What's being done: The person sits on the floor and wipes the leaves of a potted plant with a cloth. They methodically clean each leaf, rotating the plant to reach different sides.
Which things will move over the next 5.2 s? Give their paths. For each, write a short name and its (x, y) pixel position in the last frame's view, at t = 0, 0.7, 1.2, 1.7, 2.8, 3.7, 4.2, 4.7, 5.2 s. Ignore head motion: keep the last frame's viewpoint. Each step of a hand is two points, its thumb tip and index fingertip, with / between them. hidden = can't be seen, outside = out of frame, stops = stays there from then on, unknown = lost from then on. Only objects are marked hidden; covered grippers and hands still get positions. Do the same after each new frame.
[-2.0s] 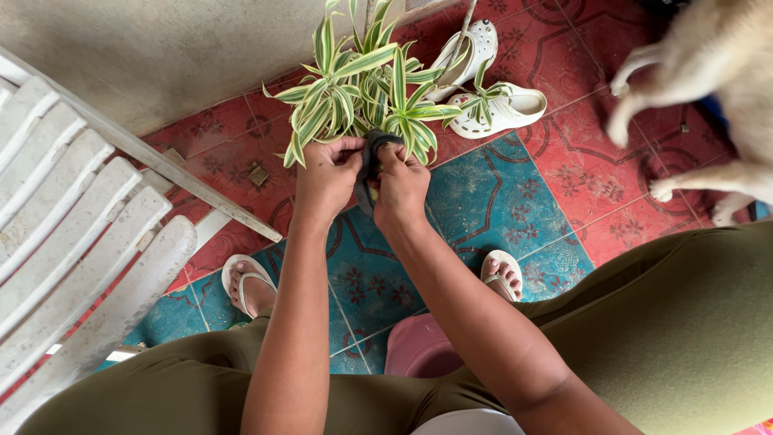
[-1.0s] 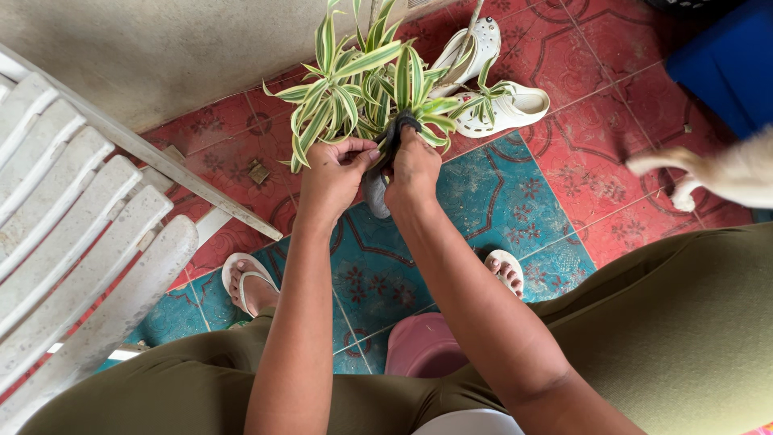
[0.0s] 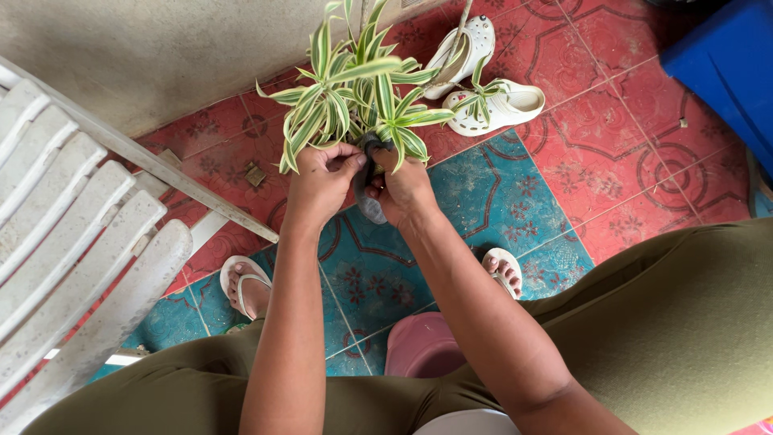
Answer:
gray and yellow cloth: (368, 175) (365, 179) (373, 186) (359, 207) (471, 124) (415, 153) (405, 157) (409, 166) (418, 167)
left hand: (362, 156)/(363, 157) (361, 156)/(361, 159) (371, 141)/(376, 146) (365, 119)/(370, 124) (398, 138)/(393, 141) (383, 128)/(380, 116) (384, 130)/(383, 122) stops
right hand: (376, 149)/(375, 152) (380, 144)/(374, 150) (373, 172)/(369, 174) (361, 189)/(354, 194) (500, 110)/(486, 121) (425, 123)/(431, 126) (402, 139)/(412, 136) (416, 148)/(410, 138) (422, 141)/(418, 141)

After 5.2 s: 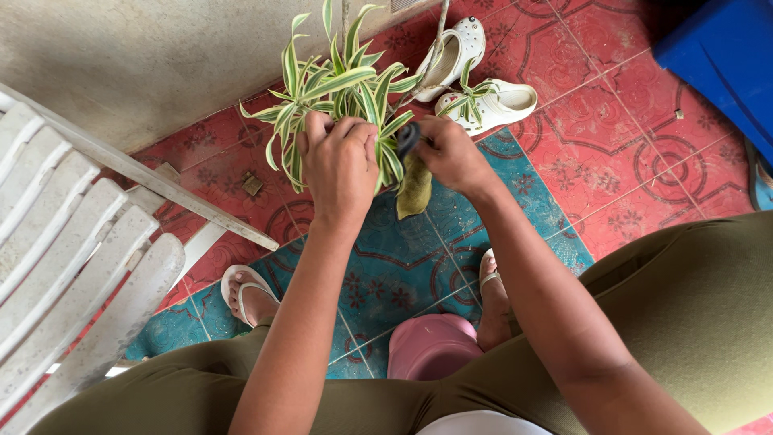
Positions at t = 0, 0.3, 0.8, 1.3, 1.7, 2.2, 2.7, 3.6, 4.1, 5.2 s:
gray and yellow cloth: (412, 173) (430, 169) (435, 169) (469, 124) (416, 147) (411, 149) (407, 162) (450, 127) (406, 167) (413, 158)
left hand: (375, 137)/(373, 131) (375, 137)/(374, 131) (407, 130)/(384, 122) (406, 137)/(389, 136) (387, 141)/(387, 130) (384, 142)/(385, 136) (379, 148)/(382, 142) (379, 144)/(377, 145) (383, 145)/(381, 139) (388, 154)/(391, 140)
right hand: (415, 147)/(410, 147) (443, 153)/(432, 151) (440, 161)/(434, 157) (477, 104)/(468, 107) (412, 128)/(411, 129) (402, 136)/(403, 126) (395, 136)/(395, 125) (467, 102)/(462, 105) (405, 134)/(399, 130) (412, 134)/(404, 122)

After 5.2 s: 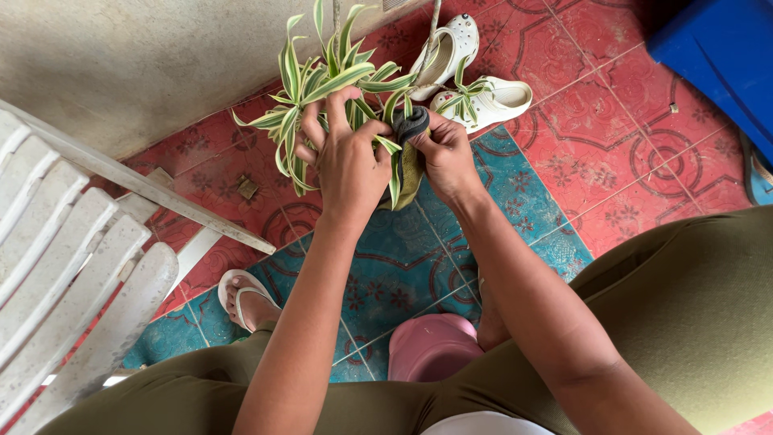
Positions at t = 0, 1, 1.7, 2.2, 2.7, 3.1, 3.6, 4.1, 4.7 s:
gray and yellow cloth: (408, 157) (420, 154) (425, 138) (406, 162) (405, 172) (398, 172) (401, 178) (398, 166) (405, 164)
left hand: (382, 154)/(385, 140) (387, 150)/(387, 133) (385, 143)/(381, 137) (381, 132)/(374, 135) (380, 128)/(369, 134) (382, 130)/(376, 128) (372, 135)/(369, 128) (372, 139)/(371, 133) (378, 151)/(376, 145)
right hand: (407, 133)/(397, 121) (430, 110)/(417, 117) (414, 103)/(409, 114) (399, 128)/(388, 124) (379, 145)/(383, 139) (374, 134)/(381, 138) (389, 122)/(378, 114) (379, 128)/(379, 128) (391, 132)/(387, 119)

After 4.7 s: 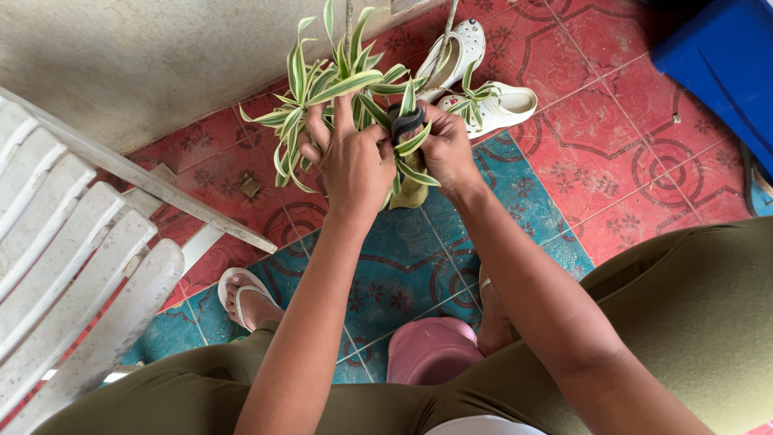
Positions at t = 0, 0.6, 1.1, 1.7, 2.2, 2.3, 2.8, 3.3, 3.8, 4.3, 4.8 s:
gray and yellow cloth: (409, 163) (422, 142) (474, 126) (429, 152) (464, 149) (480, 141) (475, 118) (464, 132) (482, 128) (458, 164) (472, 136)
potted plant with striped leaves: (347, 92) (347, 92) (347, 92) (347, 92) (347, 92) (347, 92) (347, 92) (351, 111) (331, 111) (313, 97) (312, 96)
left hand: (383, 150)/(382, 144) (383, 155)/(385, 152) (370, 145)/(368, 136) (358, 154)/(379, 134) (332, 131)/(356, 105) (328, 127)/(337, 100) (304, 176)/(310, 178) (363, 174)/(355, 175) (339, 151)/(321, 143) (313, 134)/(300, 129) (350, 177)/(323, 170)
right hand: (397, 131)/(393, 118) (425, 92)/(414, 103) (522, 83)/(504, 77) (431, 122)/(426, 121) (485, 119)/(479, 118) (509, 106)/(494, 107) (514, 68)/(503, 72) (499, 91)/(491, 90) (524, 86)/(512, 82) (497, 106)/(480, 104) (534, 64)/(499, 75)

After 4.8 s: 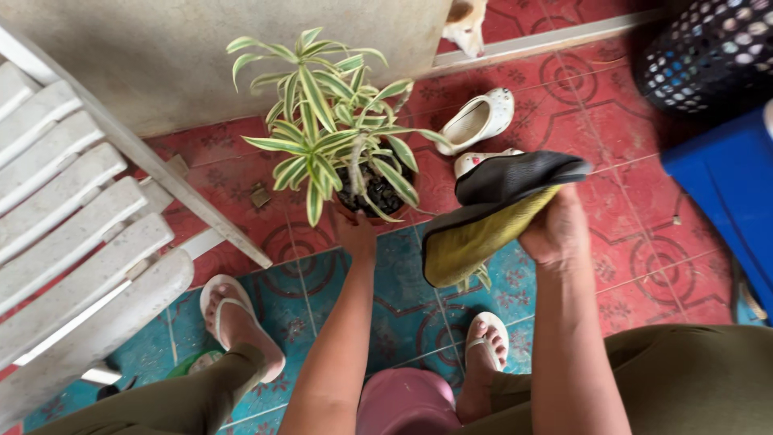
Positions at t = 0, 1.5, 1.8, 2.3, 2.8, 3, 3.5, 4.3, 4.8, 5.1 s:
gray and yellow cloth: (493, 211) (389, 244) (383, 221) (380, 222) (378, 221) (379, 218) (380, 220) (381, 232) (384, 267) (386, 262)
left hand: (360, 212)/(335, 200) (357, 196)/(356, 191) (358, 199)/(357, 196) (357, 200)/(358, 198) (355, 200)/(354, 200) (340, 185)/(340, 215) (351, 168)/(358, 171) (360, 162)/(354, 167) (351, 161)/(358, 163) (355, 173)/(358, 172)
right hand: (566, 161)/(530, 161) (389, 205)/(377, 206) (376, 175)/(367, 181) (361, 165)/(353, 169) (365, 174)/(355, 174) (369, 168)/(361, 176) (373, 180)/(369, 183) (379, 202)/(373, 207) (380, 234)/(370, 233) (395, 241)/(382, 237)

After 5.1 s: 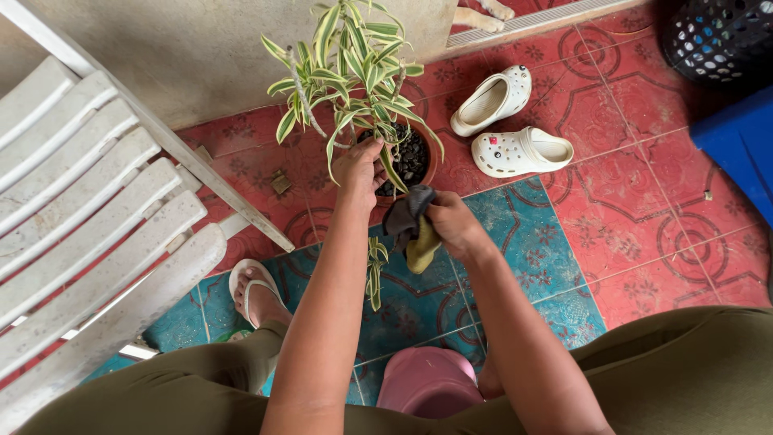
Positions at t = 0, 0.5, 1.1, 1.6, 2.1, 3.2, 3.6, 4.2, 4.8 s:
gray and yellow cloth: (412, 227) (433, 207) (412, 175) (408, 176) (408, 175) (408, 189) (414, 200) (455, 196) (484, 147)
left hand: (379, 141)/(382, 140) (382, 147)/(379, 144) (382, 154)/(381, 149) (378, 153)/(377, 149) (381, 152)/(380, 146) (388, 130)/(390, 130) (385, 133)/(386, 131) (383, 137)/(379, 137) (399, 122)/(400, 128)
right hand: (420, 206)/(407, 203) (434, 183)/(426, 172) (403, 137)/(403, 127) (392, 139)/(397, 126) (399, 130)/(402, 129) (401, 158)/(392, 155) (410, 178)/(402, 179) (495, 167)/(483, 160) (523, 115)/(499, 112)

